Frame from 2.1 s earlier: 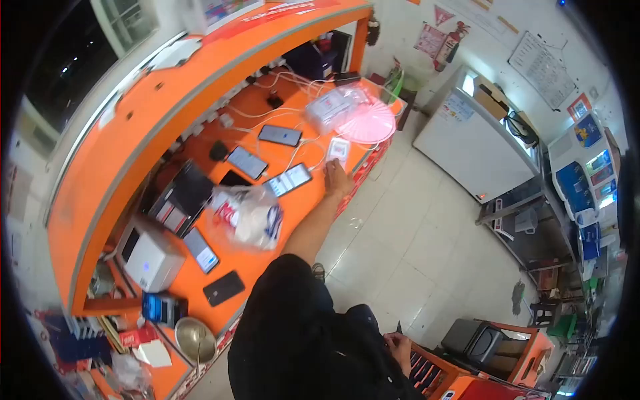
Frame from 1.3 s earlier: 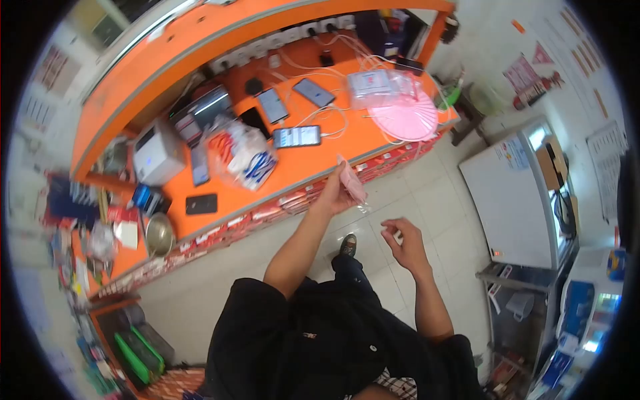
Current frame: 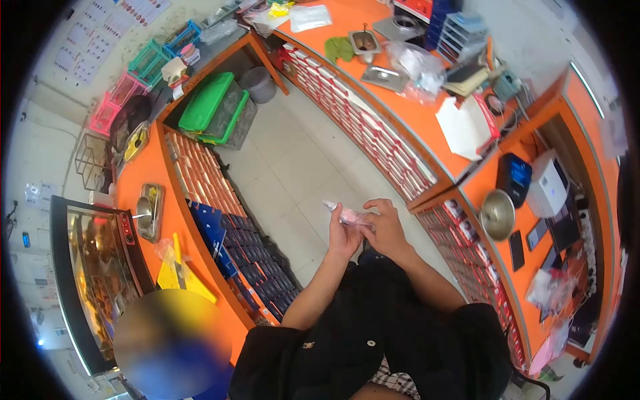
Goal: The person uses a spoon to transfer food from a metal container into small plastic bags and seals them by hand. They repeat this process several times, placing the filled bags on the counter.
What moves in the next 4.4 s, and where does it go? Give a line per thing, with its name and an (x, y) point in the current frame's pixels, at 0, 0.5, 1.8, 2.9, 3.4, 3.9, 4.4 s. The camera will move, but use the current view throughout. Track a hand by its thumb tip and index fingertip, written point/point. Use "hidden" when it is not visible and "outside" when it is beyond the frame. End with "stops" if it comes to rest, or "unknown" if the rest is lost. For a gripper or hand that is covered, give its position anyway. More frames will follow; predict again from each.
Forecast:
pack of small zip bags with red and white label: (349, 215) (304, 117) (358, 29) stops
bunch of empty clear zip bags: hidden hidden (353, 25) (315, 26) (324, 23) (318, 27) (321, 23)
left hand: (337, 203)/(355, 208) (287, 108)/(304, 109) (360, 24)/(350, 21) (323, 24)/(330, 33) (327, 15)/(334, 20) (325, 23)/(329, 30) (322, 24)/(325, 25)
right hand: (363, 230)/(362, 221) (304, 105)/(302, 97) (358, 22)/(356, 29) (316, 19)/(319, 17) (325, 22)/(328, 26) (322, 18)/(325, 19) (331, 19)/(333, 15)

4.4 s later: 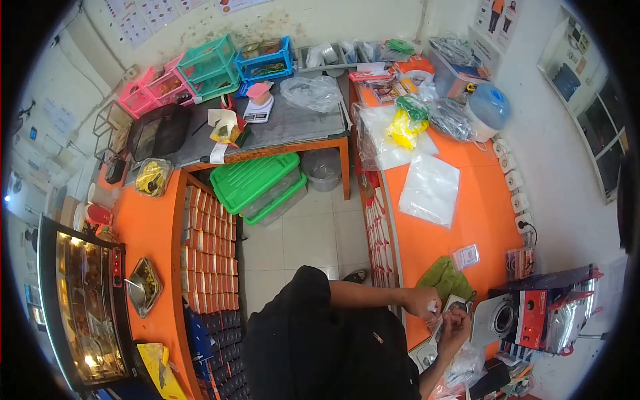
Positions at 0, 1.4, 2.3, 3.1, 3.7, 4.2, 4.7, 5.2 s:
bunch of empty clear zip bags: (432, 308) (435, 311) (428, 294) (425, 293) (445, 298) (462, 315) (466, 313) (463, 310)
black long-handled spoon: (457, 314) (457, 314) (461, 330) (460, 331) (460, 337) (478, 349) (479, 338) (480, 347)
small clear zip bag: (440, 319) (439, 317) (433, 299) (430, 298) (449, 304) (466, 321) (470, 318) (470, 315)
left hand: (429, 321)/(433, 317) (433, 327)/(452, 315) (428, 316)/(440, 300) (426, 311)/(438, 294) (444, 316)/(456, 299) (458, 330)/(474, 316) (467, 329)/(478, 312) (466, 328)/(474, 308)
right hand: (446, 316)/(453, 312) (442, 321)/(438, 327) (461, 326)/(461, 326) (463, 322)/(459, 320) (466, 335)/(463, 332) (484, 346)/(478, 343) (483, 335)/(487, 334) (488, 342)/(488, 341)

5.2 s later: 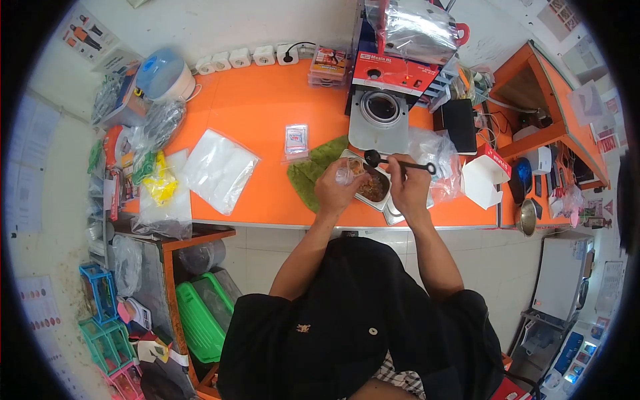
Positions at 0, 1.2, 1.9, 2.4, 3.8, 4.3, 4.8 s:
bunch of empty clear zip bags: (342, 177) (324, 189) (299, 205) (265, 214) (249, 188) (311, 225) (317, 193)
black long-handled spoon: (398, 163) (383, 163) stops
small clear zip bag: (352, 169) (349, 180) (324, 196) (259, 192) (256, 182) stops
small clear zip bag: hidden hidden hidden hidden (325, 204) (327, 217) (347, 205)
left hand: (367, 176)/(346, 161) (342, 177)/(341, 177) (316, 196)/(317, 195) (262, 201)/(259, 186) (261, 181)/(253, 176) (329, 228)/(327, 226) (322, 191)/(317, 192)
right hand: (391, 159)/(390, 158) (369, 178)/(378, 159) (320, 195)/(322, 168) (320, 212)/(318, 208) (329, 198)/(330, 195) (331, 211)/(332, 206) (350, 201)/(353, 198)

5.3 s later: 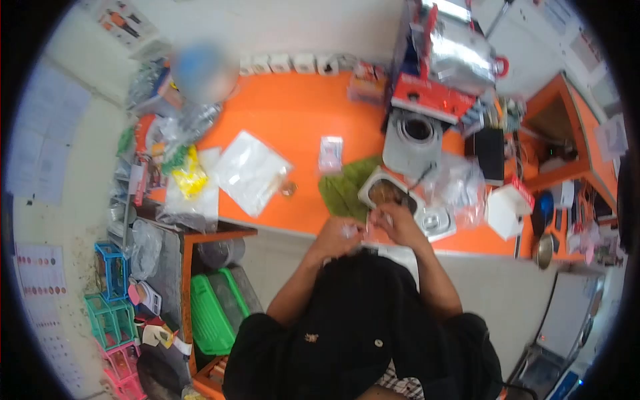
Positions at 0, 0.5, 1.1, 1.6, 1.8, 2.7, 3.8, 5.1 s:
bunch of empty clear zip bags: (349, 231) (353, 236) (361, 244) (359, 235) (363, 242) (339, 233) (344, 211) (371, 192)
black long-handled spoon: (416, 183) (416, 183) (416, 183) (416, 183) (416, 183) (407, 200) (415, 192) (420, 191)
small clear zip bag: (368, 226) (366, 233) (371, 242) (373, 222) (373, 231) (353, 231) (358, 209) (385, 188)
left hand: (364, 234)/(364, 228) (368, 238)/(367, 238) (368, 244)/(366, 248) (368, 231)/(362, 228) (380, 243)/(375, 220) (360, 239)/(356, 222) (364, 215)/(354, 198) (392, 195)/(382, 178)
right hand: (373, 220)/(375, 217) (367, 235)/(372, 235) (371, 247)/(373, 246) (381, 222)/(388, 229) (380, 232)/(385, 234) (401, 198)/(401, 202) (418, 186)/(410, 191) (415, 190)/(414, 186)

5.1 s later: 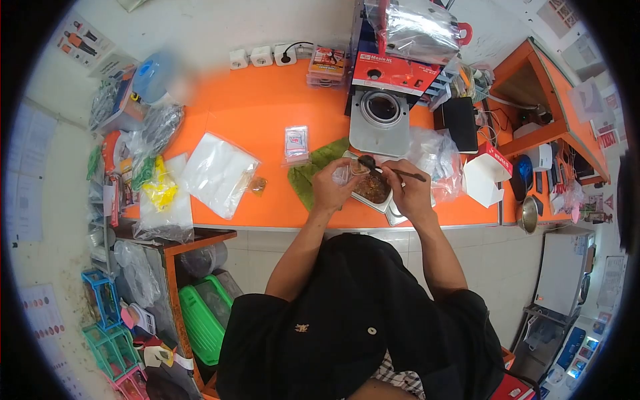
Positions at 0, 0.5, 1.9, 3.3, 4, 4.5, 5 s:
bunch of empty clear zip bags: (340, 176) (335, 180) (260, 219) (316, 217) (339, 218) (321, 218) (313, 220)
black long-handled spoon: (392, 169) (374, 159) (374, 159) (374, 159) (374, 159) (373, 164) (368, 176)
small clear zip bag: (355, 170) (353, 173) (269, 208) (268, 188) stops
small clear zip bag: hidden hidden hidden (331, 204) (348, 204) (335, 212) (328, 213)
left hand: (363, 176)/(350, 161) (356, 179)/(341, 164) (264, 204)/(266, 203) (330, 214)/(327, 214) (347, 216)/(340, 217) (345, 223)/(335, 202) (335, 222)/(325, 204)
right hand: (386, 168)/(383, 164) (373, 177)/(376, 168) (310, 188)/(305, 173) (336, 197)/(340, 191) (354, 206)/(362, 209) (370, 166)/(379, 164) (364, 178)/(367, 176)

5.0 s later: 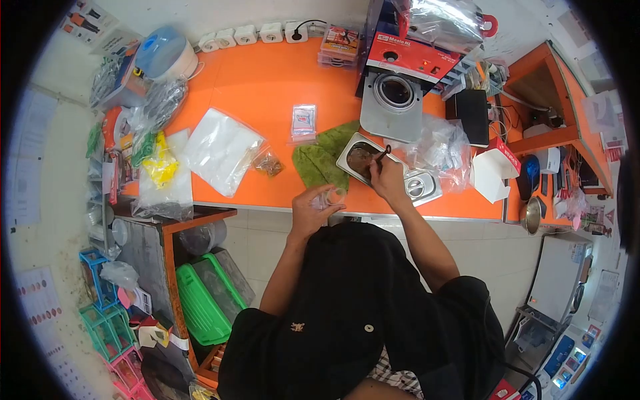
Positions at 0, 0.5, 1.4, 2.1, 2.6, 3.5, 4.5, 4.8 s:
bunch of empty clear zip bags: (319, 202) (315, 197) (327, 178) (354, 161) (349, 162) (330, 175) (296, 211) (324, 225)
black long-handled spoon: (377, 160) (379, 155) (400, 155) (393, 155) (404, 159) (387, 147) stops
small clear zip bag: (334, 196) (330, 192) (340, 173) (369, 158) (365, 156) (360, 169) (267, 164) (267, 164)
left hand: (341, 206)/(332, 186) (339, 202)/(328, 181) (345, 181)/(336, 160) (372, 166)/(366, 144) (370, 163)/(361, 143) (353, 167)/(352, 163) (294, 205)/(290, 168) (334, 223)/(333, 189)
right hand: (373, 161)/(377, 160) (372, 157)/(370, 157) (402, 151)/(397, 152) (393, 155)/(392, 152) (399, 160)/(398, 156) (378, 167)/(383, 155) (316, 183)/(314, 167) (329, 188)/(329, 185)

